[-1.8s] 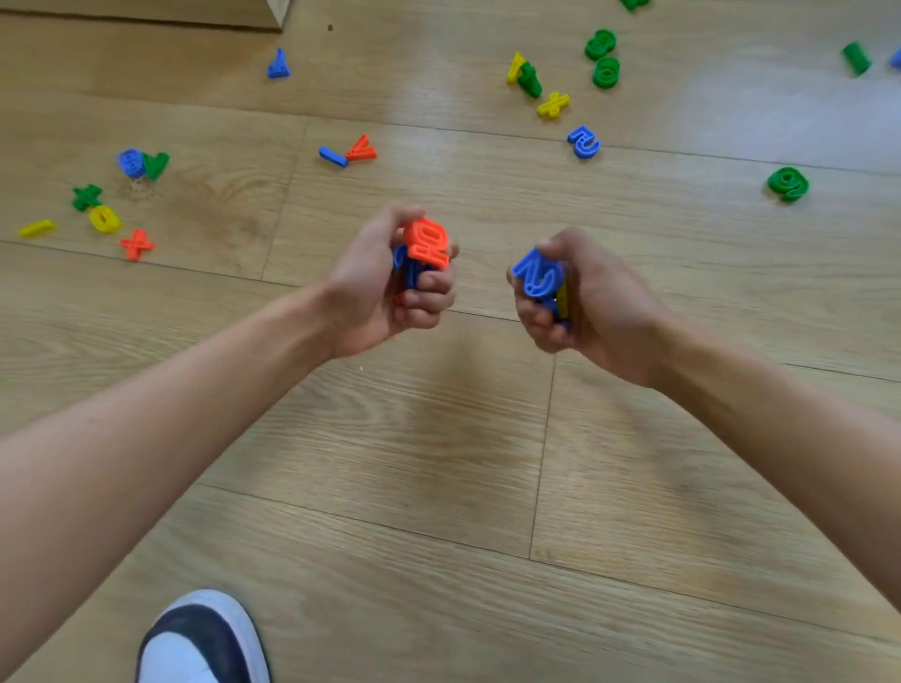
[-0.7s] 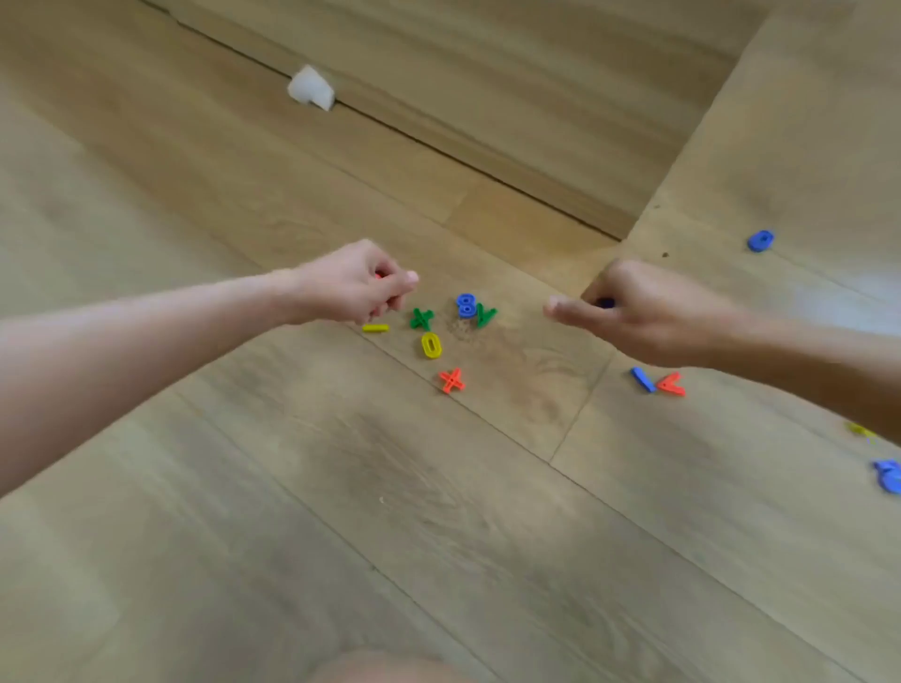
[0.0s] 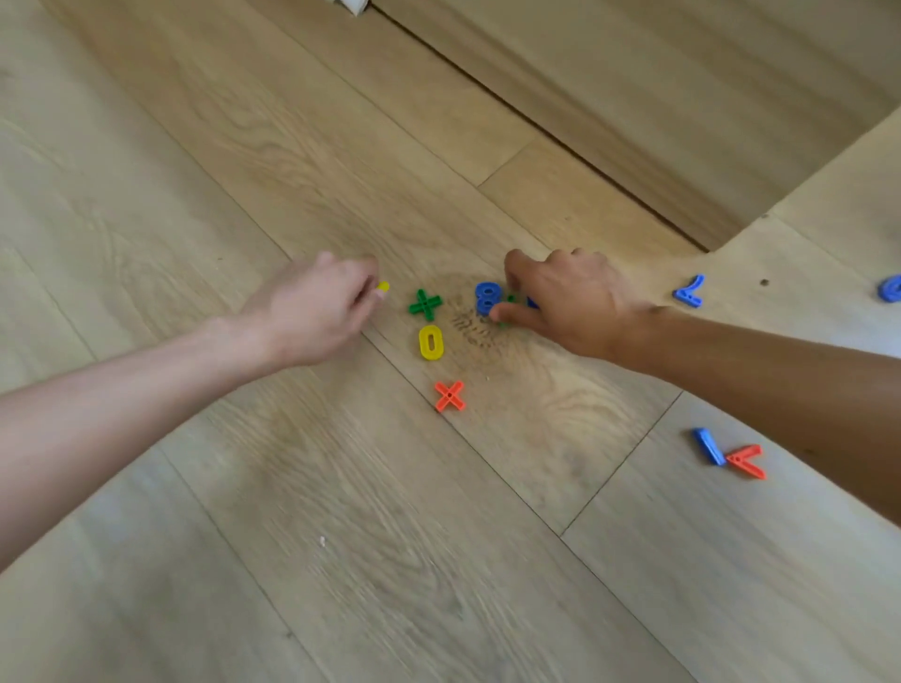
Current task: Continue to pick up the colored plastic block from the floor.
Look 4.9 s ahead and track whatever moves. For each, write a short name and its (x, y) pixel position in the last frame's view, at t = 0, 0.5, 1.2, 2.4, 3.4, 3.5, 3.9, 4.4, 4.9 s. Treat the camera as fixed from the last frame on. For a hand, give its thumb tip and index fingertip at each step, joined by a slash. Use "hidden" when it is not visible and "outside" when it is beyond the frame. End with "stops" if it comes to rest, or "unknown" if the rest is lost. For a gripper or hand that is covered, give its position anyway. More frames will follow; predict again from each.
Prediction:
bunch of orange and blue plastic numbers: hidden (385, 324) hidden hidden hidden hidden hidden (179, 548) hidden
bunch of blue and yellow plastic numbers: (532, 301) (544, 306) (545, 258) hidden hidden hidden hidden (365, 434) hidden
yellow minus sign: (381, 287) (386, 290) (405, 289) hidden hidden hidden hidden hidden hidden
blue number 8: (487, 299) (487, 299) (487, 299) (463, 411) hidden hidden hidden (384, 477) outside
green plus sign: (425, 304) (425, 304) (425, 304) (442, 332) (420, 307) (418, 305) (381, 291) (148, 477) hidden
yellow number 0: (431, 342) (431, 342) (431, 342) (446, 333) (405, 326) (401, 325) (384, 322) (203, 489) hidden
orange multiplication sign: (449, 396) (449, 396) (449, 396) (449, 396) (427, 396) (426, 398) (428, 419) (324, 444) outside
left hand: (384, 287)/(361, 297) (385, 270)/(404, 303) (423, 280)/(419, 297) (432, 344)/(439, 315) (388, 303)/(390, 281) (376, 309)/(381, 285) (384, 293)/(366, 291) (195, 473)/(192, 514) unknown
right hand: (488, 309)/(522, 278) (514, 304)/(518, 315) (510, 255)/(514, 264) (451, 393)/(438, 368) (427, 384)/(447, 385) (422, 386)/(448, 382) (429, 400)/(438, 399) (323, 474)/(358, 445) outside

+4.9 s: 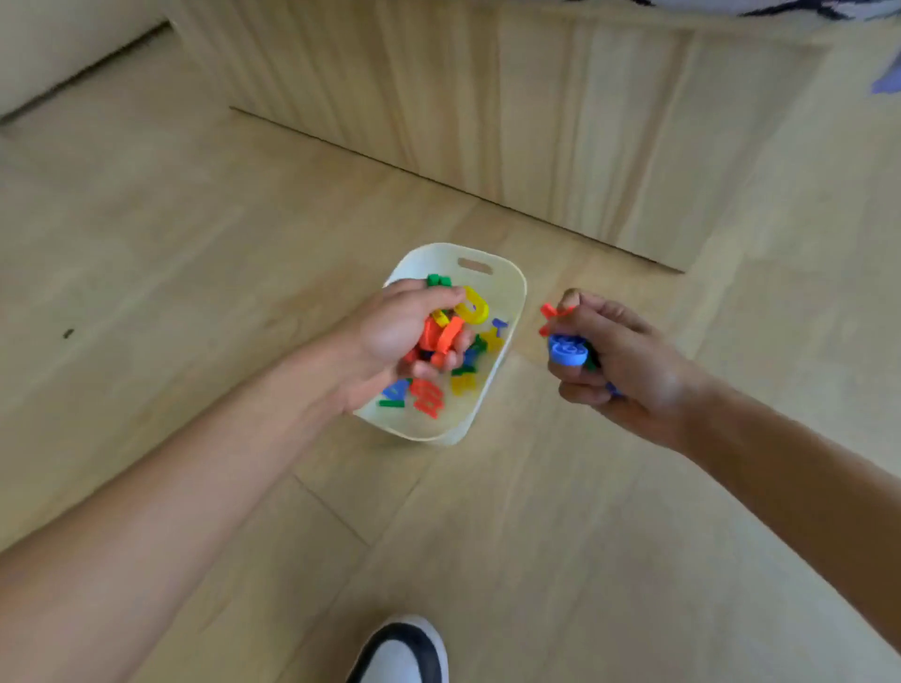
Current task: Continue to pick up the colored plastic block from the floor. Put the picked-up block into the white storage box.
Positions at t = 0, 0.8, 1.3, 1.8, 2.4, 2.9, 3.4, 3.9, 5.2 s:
bunch of orange and blue plastic numbers: (439, 337) (407, 376) hidden hidden hidden hidden hidden hidden hidden
blue number 8: (567, 349) (447, 346) hidden hidden hidden hidden hidden hidden hidden
orange multiplication sign: (552, 318) (434, 322) hidden hidden hidden hidden hidden hidden hidden
left hand: (464, 295)/(461, 318) (432, 295)/(433, 308) outside unknown
right hand: (544, 331)/(583, 332) (519, 228)/(485, 276) outside unknown

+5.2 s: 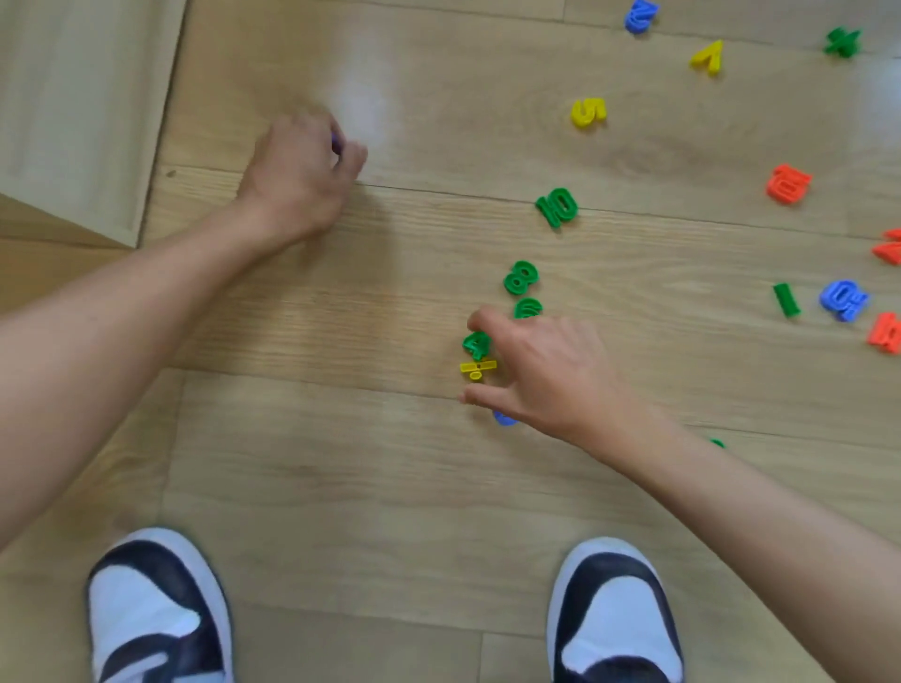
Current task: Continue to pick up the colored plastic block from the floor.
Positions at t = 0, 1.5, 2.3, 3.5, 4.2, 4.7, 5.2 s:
orange V-shaped sign: hidden (608, 349) (606, 338) (793, 416) hidden hidden (782, 449)
yellow V-shaped sign: hidden (612, 364) (594, 351) hidden hidden hidden hidden
blue number 0: (335, 144) hidden (495, 273) hidden hidden hidden hidden
green number 4: (477, 345) (591, 331) (593, 317) hidden hidden hidden hidden
yellow division sign: (477, 369) (589, 346) (581, 333) (774, 403) hidden hidden hidden
green number 8: (521, 277) (521, 277) (479, 251) hidden (520, 466) (563, 415) (620, 347)
green number 6: (528, 308) (528, 308) (528, 308) (784, 378) hidden hidden hidden
blue number 5: (504, 417) (504, 417) (504, 417) (507, 410) hidden hidden (597, 383)
green number 9: (718, 444) (718, 444) (718, 444) (718, 444) (695, 454) (692, 459) (796, 404)
left hand: (354, 145)/(337, 167) (537, 310)/(503, 262) (494, 215)/(537, 261) (519, 414)/(508, 393) (561, 502)/(504, 446) (515, 465)/(494, 454) (631, 328)/(651, 392)
right hand: (456, 388)/(475, 328) (580, 309)/(562, 306) (577, 268)/(564, 302) (794, 361)/(763, 360) (687, 464)/(704, 440) (677, 464)/(703, 447) (802, 366)/(777, 389)

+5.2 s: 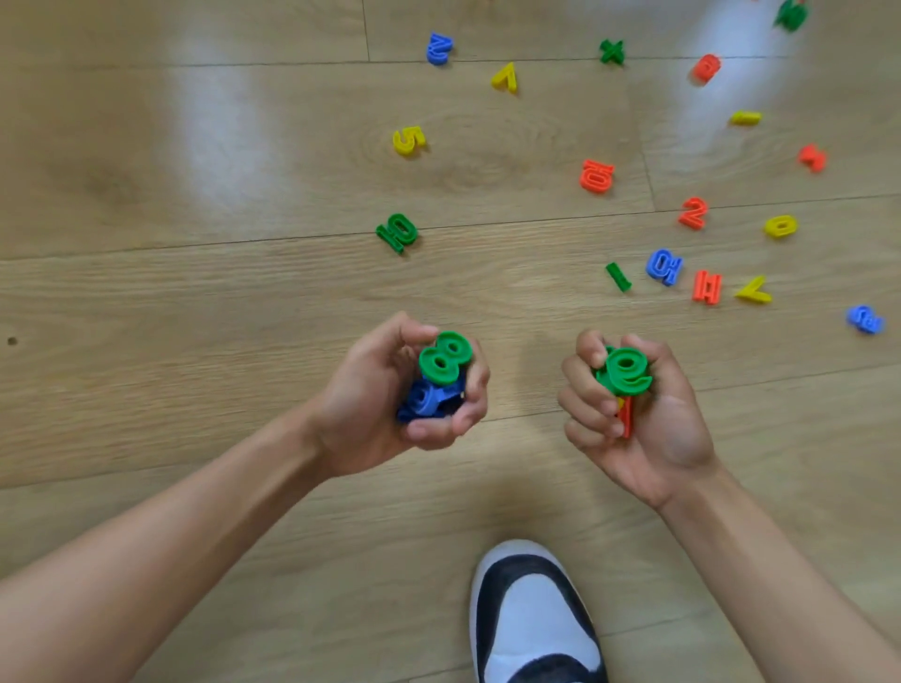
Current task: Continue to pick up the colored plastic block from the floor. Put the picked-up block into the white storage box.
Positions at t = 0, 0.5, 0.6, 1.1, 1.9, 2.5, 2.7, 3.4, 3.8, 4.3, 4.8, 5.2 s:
green number 8: (445, 359) hidden hidden hidden hidden (222, 246) outside hidden hidden hidden hidden hidden
green number 9: (625, 372) (637, 289) hidden hidden hidden (323, 190) outside hidden hidden hidden hidden hidden
green number 10: (397, 234) (403, 239) (404, 240) (411, 245) (430, 267) (264, 209) outside hidden hidden hidden hidden hidden
green minus sign: (618, 277) (618, 277) (618, 277) (616, 253) (543, 258) (304, 183) outside hidden hidden hidden hidden hidden
left hand: (447, 339)/(474, 396) (429, 227)/(426, 264) (410, 206)/(395, 217) (416, 217)/(397, 213) (432, 270)/(454, 245) (261, 175)/(261, 234) outside unknown
right hand: (615, 338)/(598, 364) (640, 251)/(621, 293) (641, 255)/(652, 275) (617, 255)/(633, 256) (541, 257)/(550, 264) (308, 175)/(319, 195) outside unknown

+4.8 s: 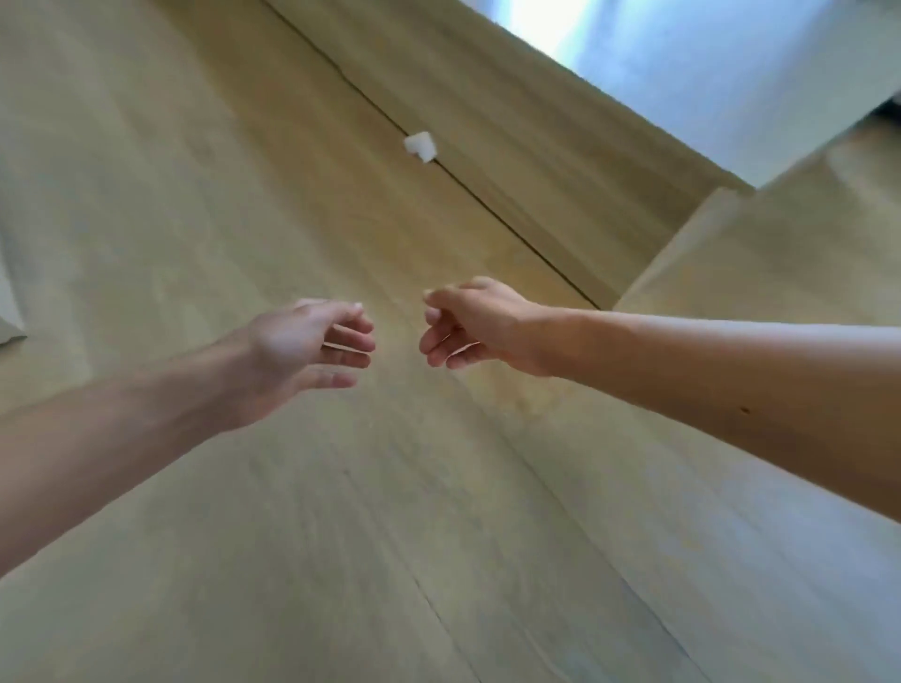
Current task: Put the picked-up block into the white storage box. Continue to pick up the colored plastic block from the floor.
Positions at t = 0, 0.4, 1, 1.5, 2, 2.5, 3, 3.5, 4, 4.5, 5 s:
blue number 10: hidden outside outside outside outside outside outside outside outside outside (885, 419)
orange number 10: outside outside outside outside outside outside outside outside outside outside (897, 423)
yellow number 5: (870, 439) (870, 439) (870, 439) (870, 439) (870, 439) (870, 439) (870, 439) (870, 439) (870, 439) (871, 438) outside
left hand: (359, 308)/(374, 332) (739, 399)/(723, 419) outside outside outside outside outside outside outside (892, 448)/(879, 430) outside
right hand: (427, 296)/(432, 319) (891, 413)/(891, 433) outside outside outside outside outside outside outside outside outside

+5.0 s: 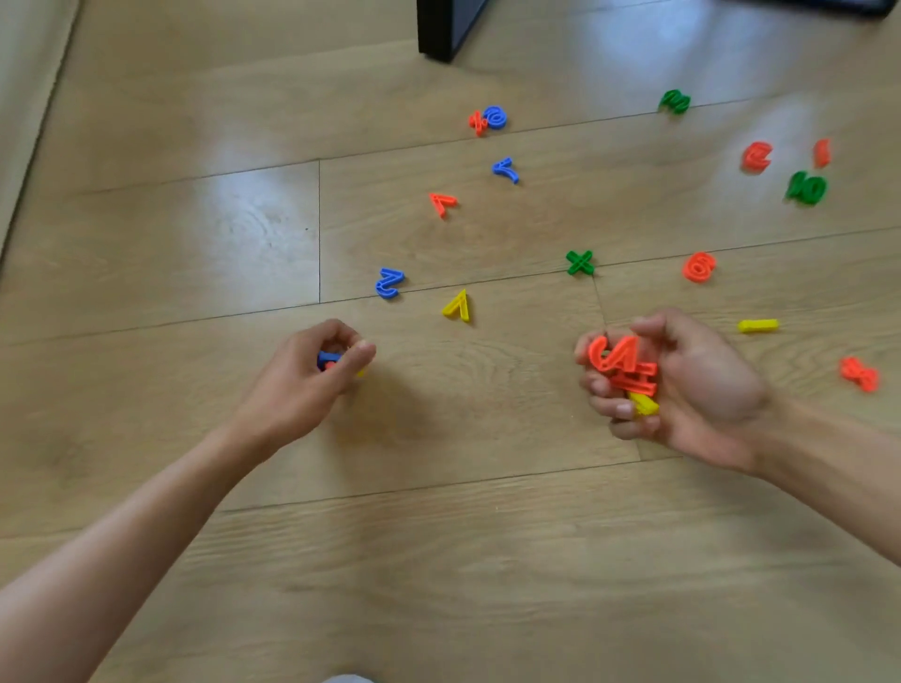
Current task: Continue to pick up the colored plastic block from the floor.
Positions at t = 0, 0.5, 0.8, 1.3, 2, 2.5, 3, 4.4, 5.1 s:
orange number 10: (331, 368) (329, 287) hidden hidden hidden hidden hidden hidden hidden
yellow number 5: (346, 334) (341, 271) (358, 254) (385, 227) (419, 192) hidden hidden hidden (463, 92)
orange number 2: (614, 353) (516, 283) (522, 275) (533, 262) hidden hidden (591, 173) hidden hidden
blue number 2: (390, 283) (390, 283) (390, 283) (396, 285) (427, 183) hidden hidden hidden hidden
yellow V-shaped sign: (458, 306) (458, 306) (457, 306) (501, 276) (603, 244) (584, 268) hidden hidden hidden
green multiplication sign: (580, 262) (580, 262) (580, 262) (580, 262) (580, 262) (575, 263) (561, 193) (519, 173) (589, 168)
blue number 7: (505, 170) (505, 170) (505, 170) (505, 170) (505, 170) (505, 170) (505, 170) hidden (578, 154)
orange division sign: (477, 123) (477, 123) (477, 123) (477, 123) (477, 123) (477, 123) (477, 123) (506, 121) (489, 115)
blue number 6: (494, 117) (494, 117) (494, 117) (494, 117) (494, 117) (494, 117) (494, 117) hidden (503, 98)
left hand: (371, 342)/(356, 363) (349, 229)/(347, 268) (403, 272)/(379, 257) (406, 280)/(384, 268) (435, 145)/(429, 180) (455, 196)/(433, 181) (445, 186)/(435, 183) (497, 113)/(498, 111) (500, 95)/(508, 93)
right hand: (622, 326)/(585, 361) (477, 271)/(482, 297) (433, 314)/(448, 285) (490, 241)/(498, 269) (578, 226)/(589, 227) (566, 259)/(586, 256) (557, 157)/(539, 157) (520, 166)/(524, 155) (581, 150)/(585, 152)

